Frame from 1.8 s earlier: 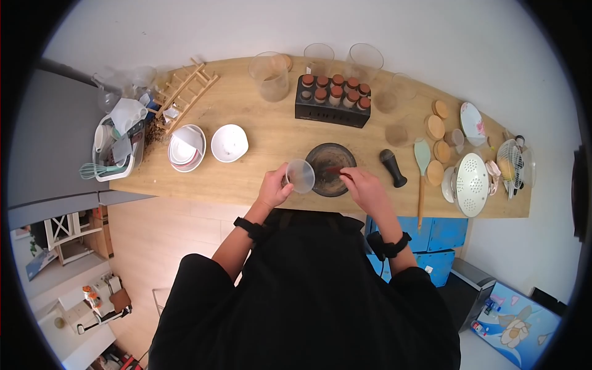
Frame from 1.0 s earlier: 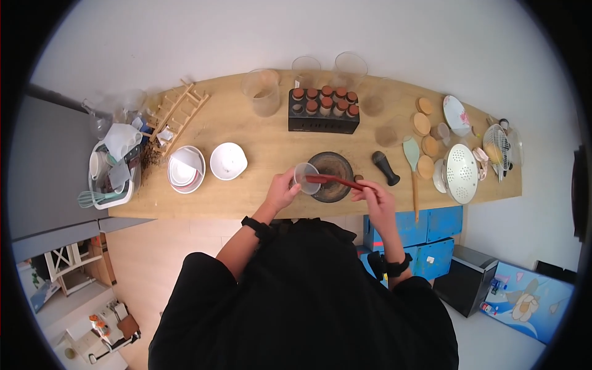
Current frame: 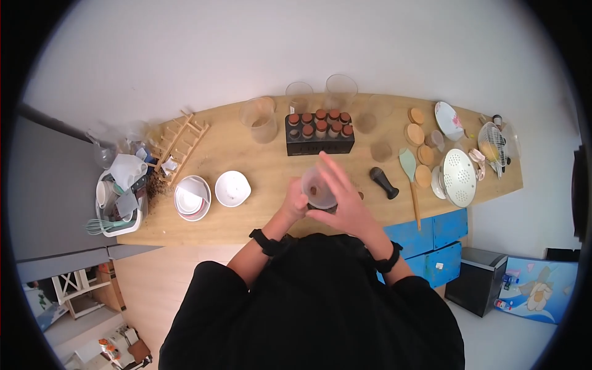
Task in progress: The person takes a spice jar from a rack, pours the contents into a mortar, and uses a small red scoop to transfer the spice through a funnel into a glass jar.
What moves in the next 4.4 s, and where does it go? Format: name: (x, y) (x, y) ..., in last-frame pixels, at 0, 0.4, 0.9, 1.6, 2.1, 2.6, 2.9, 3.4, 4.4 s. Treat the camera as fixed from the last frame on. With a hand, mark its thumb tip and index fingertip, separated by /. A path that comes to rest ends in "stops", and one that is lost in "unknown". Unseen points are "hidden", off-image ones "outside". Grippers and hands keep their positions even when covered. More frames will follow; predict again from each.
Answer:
translucent plastic funnel: (318, 189) (330, 185) (332, 184) (351, 166) (347, 171) stops
glass spice tube: hidden hidden hidden (304, 199) (294, 207) (311, 190) (308, 196) (320, 194) (299, 164)
round brown tube cap: (361, 195) (361, 195) (361, 195) (361, 195) (359, 196) (338, 166) (330, 180) (331, 188) (299, 145)
left hand: (303, 194)/(321, 184) (320, 193)/(332, 178) (322, 195)/(335, 167) (315, 179)/(312, 186) (292, 182)/(289, 183) (326, 185)/(321, 165) (332, 195)/(324, 156) (336, 205)/(327, 174) (312, 152)/(302, 142)
right hand: (318, 199)/(337, 152) (326, 207)/(336, 158) (332, 206)/(338, 158) (348, 175)/(355, 153) (359, 200)/(362, 188) (341, 174)/(342, 162) (333, 186)/(326, 174) (335, 179)/(333, 182) (344, 184)/(342, 182)

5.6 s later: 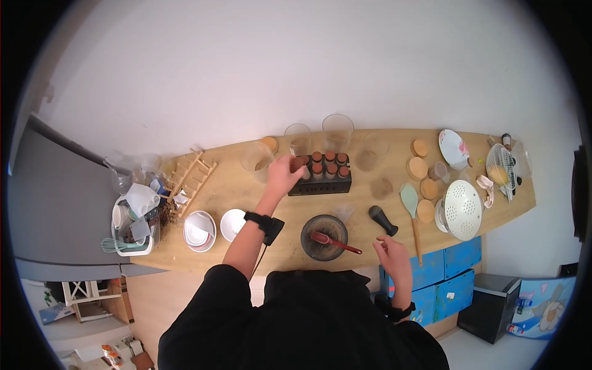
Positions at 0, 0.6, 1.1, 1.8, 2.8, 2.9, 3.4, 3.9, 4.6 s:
small red scoop: (336, 243) (336, 243) (336, 243) (336, 243) (336, 243) (336, 243) (337, 244) (354, 239) (328, 251)
wide clear glass spice jar: (298, 140) (298, 140) (298, 140) (298, 140) (298, 156) (312, 191) (296, 239) (298, 243) (315, 249)
left hand: (303, 169)/(295, 161) (298, 172)/(291, 161) (303, 169)/(296, 159) (306, 177)/(300, 169) (307, 176)/(283, 121) (321, 218)/(297, 154) (300, 258)/(288, 223) (302, 261)/(291, 226) (313, 265)/(311, 231)
right hand: (376, 244)/(380, 239) (356, 237)/(360, 231) (369, 243)/(373, 239) (373, 246)/(377, 242) (339, 223)/(355, 186) (314, 226)/(339, 179) (352, 248)/(359, 238) (368, 254)/(368, 244) (331, 259)/(330, 250)

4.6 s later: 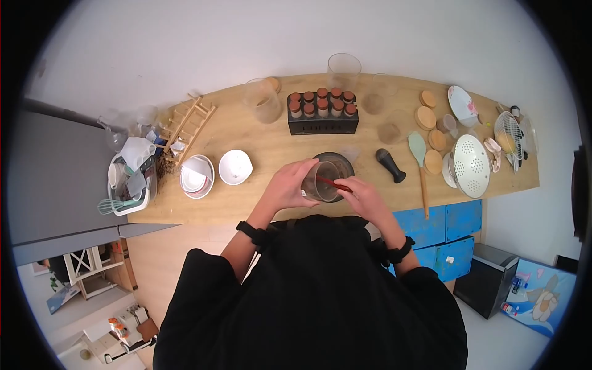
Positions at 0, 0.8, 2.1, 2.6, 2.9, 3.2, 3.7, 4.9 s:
small red scoop: (336, 185) (337, 185) (383, 168) (377, 181) (371, 176) (363, 188) stops
wide clear glass spice jar: (321, 182) (318, 182) (290, 123) (304, 65) (302, 75) stops
black pestle: (390, 165) (390, 165) (390, 165) (390, 165) (390, 165) (390, 165) (394, 167) (325, 178)
left hand: (318, 200)/(318, 160) (311, 198)/(315, 161) (297, 127)/(271, 108) (314, 69)/(289, 45) (310, 82)/(294, 58) (313, 84)/(296, 61) (298, 152)/(291, 141) (281, 187)/(278, 179)
right hand: (340, 193)/(338, 182) (357, 182)/(349, 180) (403, 186)/(398, 181) (388, 197)/(385, 193) (380, 192)/(382, 187) (392, 182)/(396, 175) (394, 177)/(400, 171) (325, 181)/(329, 169)

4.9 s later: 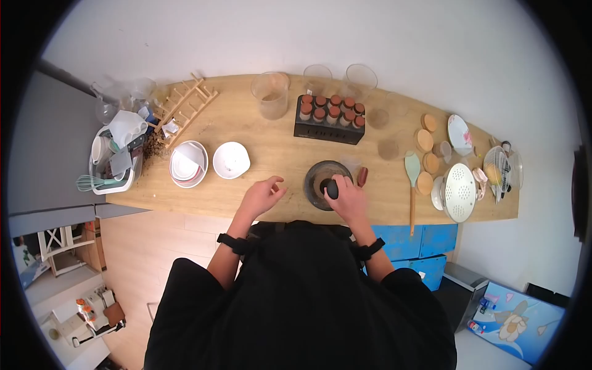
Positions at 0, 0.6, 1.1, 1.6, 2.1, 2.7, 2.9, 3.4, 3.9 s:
black pestle: (330, 188) (332, 188) (339, 185) (339, 175) (345, 182) (335, 185) (355, 181) (389, 197) (386, 189)
round brown tube cap: (319, 113) (319, 113) (319, 113) (319, 113) (319, 113) (319, 113) (319, 113) (315, 107) (308, 99)
left hand: (284, 190)/(281, 181) (284, 192)/(278, 191) (282, 195)/(276, 194) (277, 197)/(272, 194) (278, 197)/(272, 194) (280, 198)/(276, 192) (291, 178)/(286, 170) (325, 121)/(319, 111) (320, 106)/(316, 104)
right hand: (329, 190)/(336, 180) (328, 190)/(338, 180) (338, 179)/(352, 173) (348, 165)/(352, 171) (342, 174)/(356, 169) (336, 171)/(346, 168) (365, 172)/(366, 176) (404, 201)/(397, 206) (403, 192)/(393, 197)

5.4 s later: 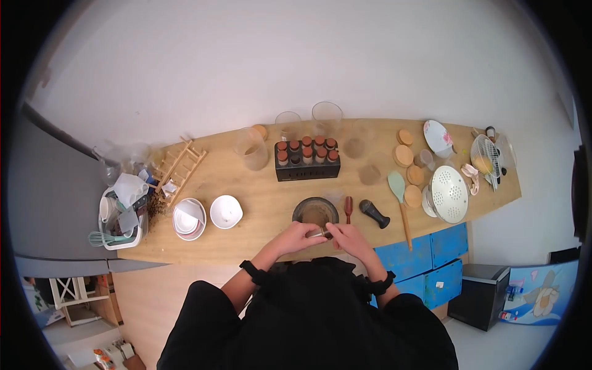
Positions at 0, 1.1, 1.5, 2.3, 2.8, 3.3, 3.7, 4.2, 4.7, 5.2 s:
translucent plastic funnel: (335, 197) (335, 197) (327, 199) (309, 237) (303, 235) (282, 226) (282, 224) (283, 228) (288, 225) (299, 222)
small red scoop: (349, 214) (349, 214) (349, 214) (349, 214) (352, 214) (349, 216) (350, 207) (333, 223) (335, 222) (320, 223)
glass spice tube: (316, 236) (277, 242) (293, 227) (294, 238) (291, 240) (274, 232) (271, 229) (270, 233) (275, 229) (284, 226)
round brown tube cap: (329, 235) (342, 219) stops
left hand: (324, 240)/(316, 238) (287, 228)/(288, 228) (305, 225)/(308, 219) (295, 243)/(300, 234) (299, 237)/(300, 238) (278, 226)/(282, 229) (276, 225)/(279, 227) (275, 231)/(279, 231) (282, 230)/(283, 224) (294, 228)/(296, 219)
right hand: (332, 233)/(333, 232) (345, 209)/(349, 200) (333, 214)/(339, 202) (299, 253)/(308, 221) (343, 231)/(351, 224) (353, 233)/(353, 233) (366, 217)/(366, 212) (349, 218)/(346, 222) (359, 223)/(353, 224) (336, 234)/(337, 226)

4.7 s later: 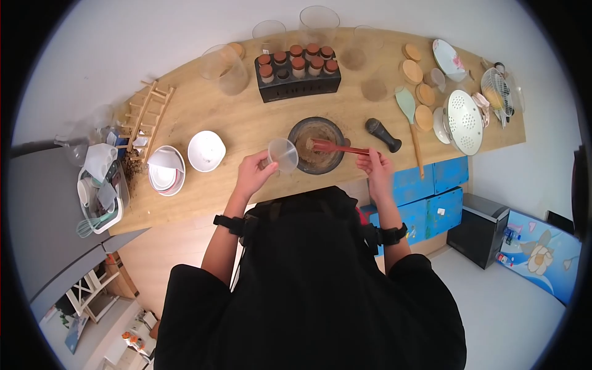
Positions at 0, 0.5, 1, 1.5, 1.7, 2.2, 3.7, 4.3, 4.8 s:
translucent plastic funnel: (282, 155) (297, 151) (284, 142) (283, 152) (284, 152) (297, 150) (286, 152) (286, 141) (270, 142)
small red scoop: (342, 149) (329, 156) (356, 142) (342, 147) (342, 148) (337, 163) (341, 147) (352, 143) (355, 141)
glass spice tube: (266, 165) (278, 161) (277, 162) (270, 165) (270, 163) (280, 163) (271, 163) (279, 173) (277, 177)
left hand: (276, 164)/(276, 156) (292, 162)/(293, 149) (269, 152)/(288, 151) (277, 163)/(277, 156) (279, 162)/(278, 155) (290, 161)/(292, 155) (279, 158)/(280, 161) (266, 139)/(292, 152) (236, 141)/(283, 152)
right hand: (373, 149)/(364, 150) (352, 168)/(352, 157) (375, 147)/(374, 143) (360, 142)/(356, 142) (369, 144)/(362, 145) (364, 173)/(359, 164) (366, 141)/(359, 143) (383, 154)/(378, 145) (386, 148)/(381, 139)

